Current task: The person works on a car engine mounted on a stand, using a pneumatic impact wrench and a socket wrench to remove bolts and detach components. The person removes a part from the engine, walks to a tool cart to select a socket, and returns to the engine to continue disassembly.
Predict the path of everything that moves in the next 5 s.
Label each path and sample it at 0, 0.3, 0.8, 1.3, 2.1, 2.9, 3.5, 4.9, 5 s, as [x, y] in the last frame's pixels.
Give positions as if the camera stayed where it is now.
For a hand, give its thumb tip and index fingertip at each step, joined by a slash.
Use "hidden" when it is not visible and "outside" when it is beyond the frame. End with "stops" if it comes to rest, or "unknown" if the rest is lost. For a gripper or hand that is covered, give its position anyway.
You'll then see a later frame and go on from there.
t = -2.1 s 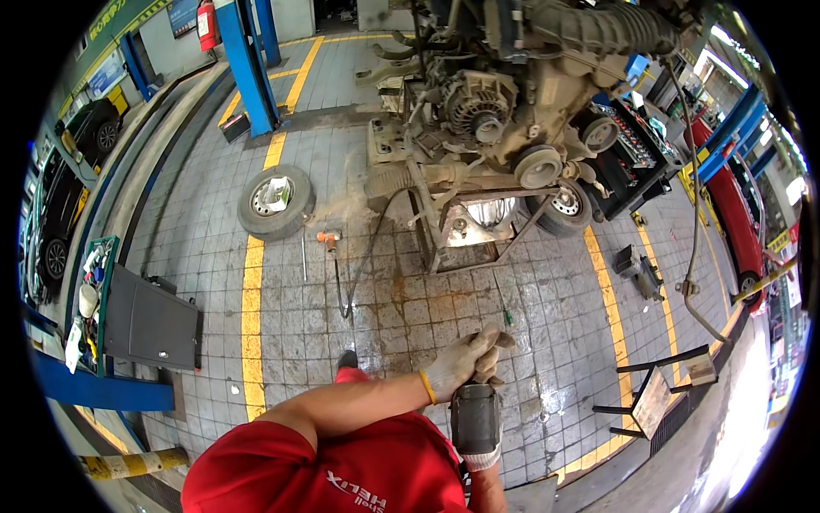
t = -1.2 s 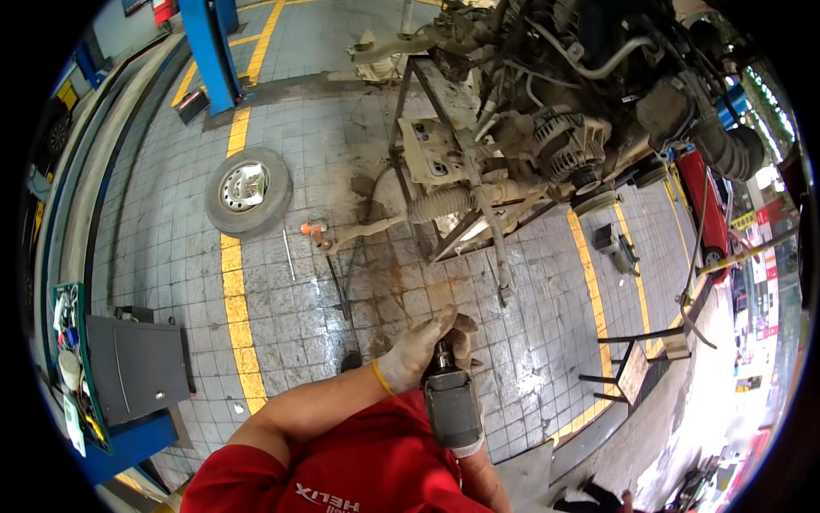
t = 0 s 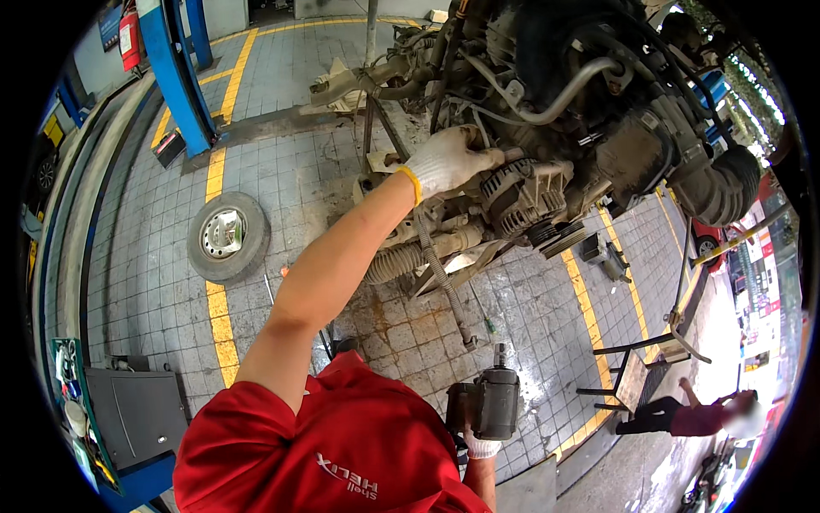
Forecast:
dark cordless impact wrench: [487, 404] [481, 396] [487, 396] [470, 393] [475, 394] [471, 401] [465, 390] [478, 403] [480, 405]
chrome deep socket: [500, 354] [492, 345] [503, 343] [486, 343] [489, 342] [490, 352] [481, 341] [495, 351] [498, 354]
left hand: [505, 160]/[460, 163] [510, 146]/[504, 155] [507, 112]/[487, 152] [508, 121]/[465, 175] [483, 158]/[485, 154] [485, 157]/[507, 152] [503, 163]/[503, 163] [485, 198]/[468, 166] [474, 195]/[463, 170]
right hand: [464, 405]/[474, 383] [457, 397]/[471, 376] [461, 393]/[484, 372] [443, 393]/[461, 370] [449, 396]/[467, 371] [449, 401]/[465, 381] [439, 395]/[460, 370] [456, 398]/[470, 382] [457, 400]/[474, 384]

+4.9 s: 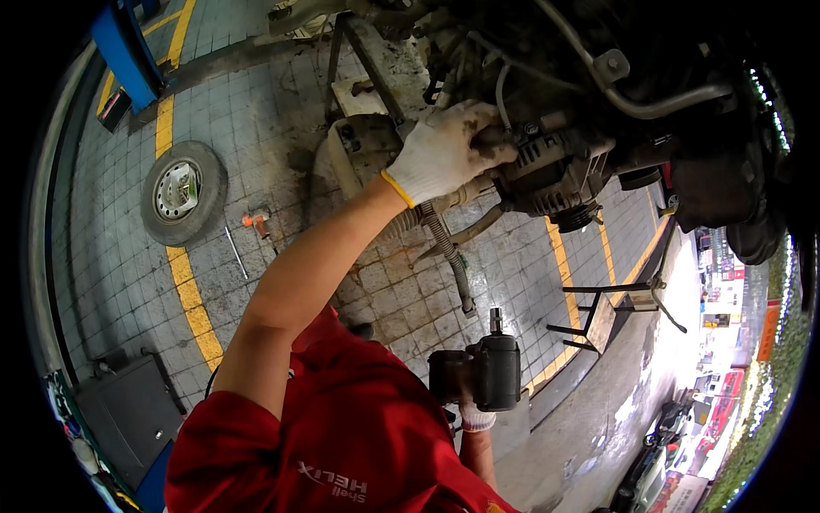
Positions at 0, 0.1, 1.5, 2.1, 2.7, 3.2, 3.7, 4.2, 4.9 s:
dark cordless impact wrench: [480, 374] [483, 377] [424, 200] [425, 185] [414, 228] [453, 383] [498, 423] [548, 400] [609, 396]
chrome deep socket: [496, 319] [499, 322] [489, 151] [488, 158] [474, 185] [526, 275] [554, 333] [569, 368] [612, 371]
left hand: [506, 160]/[483, 116] [493, 155]/[477, 120] [481, 136]/[465, 104] [490, 138]/[482, 153] [467, 170]/[468, 184] [484, 330]/[480, 332] [524, 393]/[520, 391] [575, 375]/[566, 375] [618, 391]/[620, 373]
right hand: [458, 370]/[471, 353] [460, 373]/[475, 354] [393, 226]/[492, 182] [403, 219]/[499, 176] [388, 254]/[483, 211] [436, 387]/[464, 350] [483, 431]/[513, 406] [544, 402]/[561, 387] [598, 395]/[615, 390]

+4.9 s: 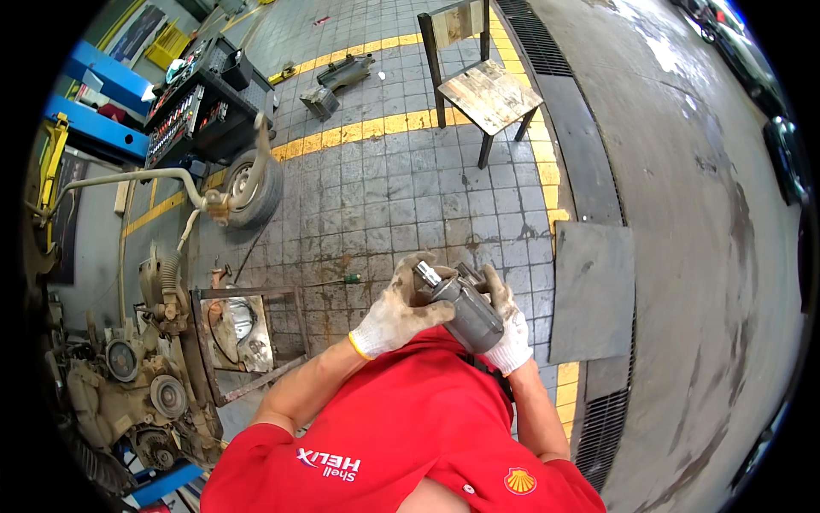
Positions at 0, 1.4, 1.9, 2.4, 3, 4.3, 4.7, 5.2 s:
dark cordless impact wrench: [469, 314] [436, 55] [335, 47] [276, 48] [236, 39] [276, 73] stops
chrome deep socket: [425, 272] [410, 55] [318, 52] [238, 63] [171, 112] hidden hidden [157, 110]
chrome socket extension bar: hidden hidden hidden [170, 129] [170, 129] [174, 130] [173, 130] [152, 98]
left hand: [448, 312]/[434, 259] [417, 45]/[413, 57] [306, 55]/[325, 54] [240, 50]/[251, 53] [165, 111]/[174, 111] [175, 144]/[174, 151] [177, 140]/[175, 145] [163, 103]/[156, 113]
right hand: [463, 320]/[488, 266] [439, 62]/[433, 45] [360, 45]/[336, 32] [275, 56]/[262, 53] [234, 50]/[226, 44] [274, 80]/[275, 78] stops

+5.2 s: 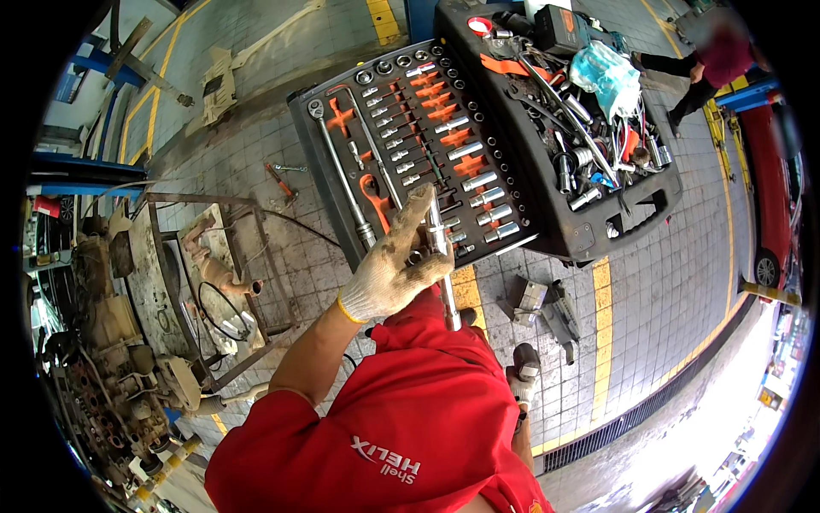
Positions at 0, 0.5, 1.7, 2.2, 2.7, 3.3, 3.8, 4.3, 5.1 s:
dark cordless impact wrench: [525, 362] [519, 371] [509, 390] [493, 403] [462, 425] outside outside outside outside
chrome deep socket: [432, 206] [402, 176] hidden hidden [546, 261] outside outside outside outside
chrome socket extension bar: [445, 278] [407, 248] hidden hidden [525, 333] outside outside outside outside
chrome deep socket: [465, 150] [465, 150] [481, 136] [492, 140] [536, 298] outside outside outside outside
left hand: [444, 267]/[426, 193] [401, 210]/[408, 179] [475, 141]/[473, 124] [482, 142]/[483, 131] [536, 282]/[543, 287] outside outside outside outside
right hand: [507, 375]/[514, 366] [504, 379]/[511, 372] [487, 388]/[490, 386] [477, 401]/[477, 402] [453, 419]/[452, 421] [414, 507]/outside outside outside outside

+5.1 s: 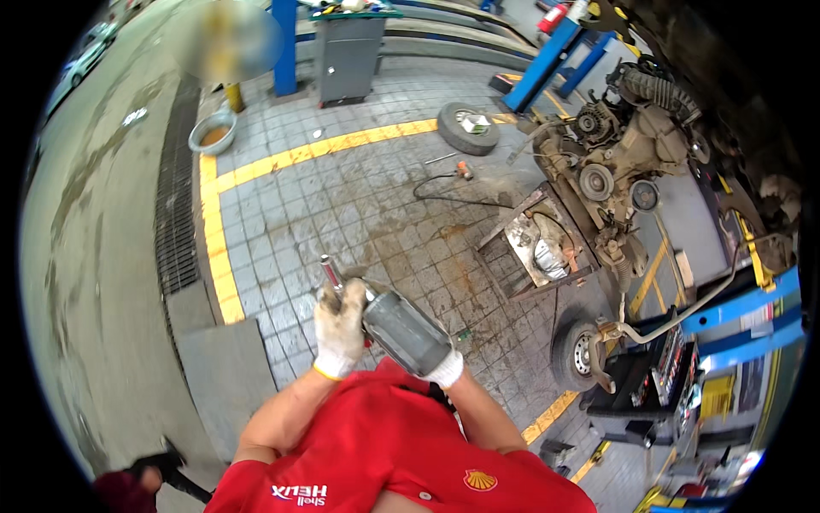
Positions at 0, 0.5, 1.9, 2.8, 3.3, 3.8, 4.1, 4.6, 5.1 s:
dark cordless impact wrench: [406, 333] [424, 262] [510, 106] [546, 100] [558, 113] stops
chrome deep socket: [329, 269] [404, 168] [550, 90] [588, 124] stops
chrome socket extension bar: [346, 304] [399, 185] [538, 87] [580, 121] stops
chrome deep socket: [368, 294] [416, 209] [537, 114] [570, 110] [582, 121] stops
left hand: [357, 284]/[361, 274] [415, 180]/[413, 184] [544, 91]/[543, 94] [580, 119]/[583, 126] [581, 118]/[580, 126] [580, 118]/[579, 128] [580, 117]/[578, 126] [580, 115]/[579, 122] [581, 119]/[588, 130]
right hand: [389, 345]/[384, 314] [419, 252]/[416, 241] [501, 99]/[513, 109] [534, 98]/[565, 107] [546, 110]/[573, 120] stops

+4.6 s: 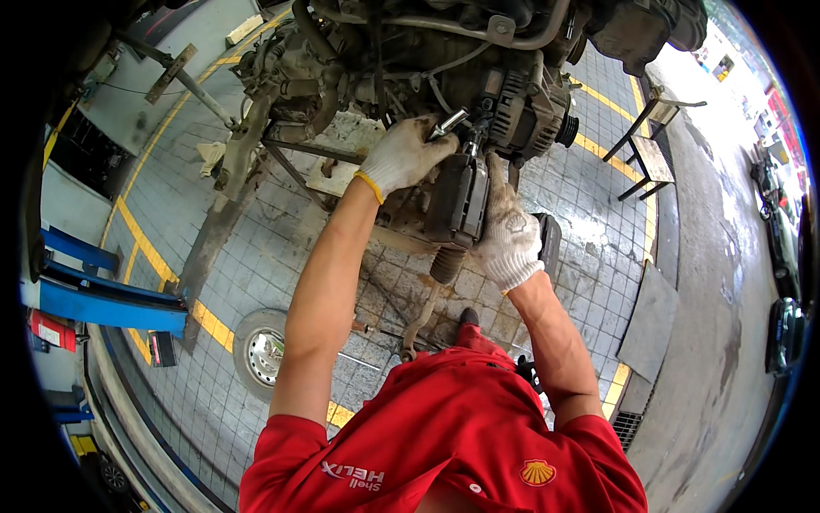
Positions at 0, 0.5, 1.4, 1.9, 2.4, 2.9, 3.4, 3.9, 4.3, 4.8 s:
dark cordless impact wrench: [459, 199] [462, 198] [456, 224] [460, 262] [480, 312] [478, 330] [455, 355] [369, 191] [369, 125] [387, 121]
chrome deep socket: [452, 121] [449, 117] [436, 131] [403, 170] [333, 229] [435, 243] [340, 261] [265, 128] [285, 160] [309, 182]
chrome socket extension bar: [434, 133] [435, 135] [423, 150] [403, 194] [366, 268] [418, 265] [347, 276] [291, 199] [330, 213] [343, 232]
chrome deep socket: [474, 140] [475, 139] [461, 160] [449, 207] [473, 257] [462, 278] [396, 303] [312, 145] hidden hidden
left hand: [458, 141]/[437, 145] [455, 139]/[439, 122] [445, 158]/[436, 150] [424, 188]/[423, 186] [350, 225]/[358, 228] [445, 274]/[445, 270] [381, 277]/[383, 273] [287, 136]/[291, 152] [322, 158]/[323, 160] [341, 184]/[349, 190]
right hand: [461, 224]/[494, 155] [462, 227]/[498, 153] [468, 247]/[489, 167] [482, 251]/[471, 210] [497, 292]/[491, 263] [489, 313]/[480, 282] [450, 337]/[425, 281] [380, 236]/[369, 143] [367, 167]/[364, 138] [379, 170]/[408, 121]

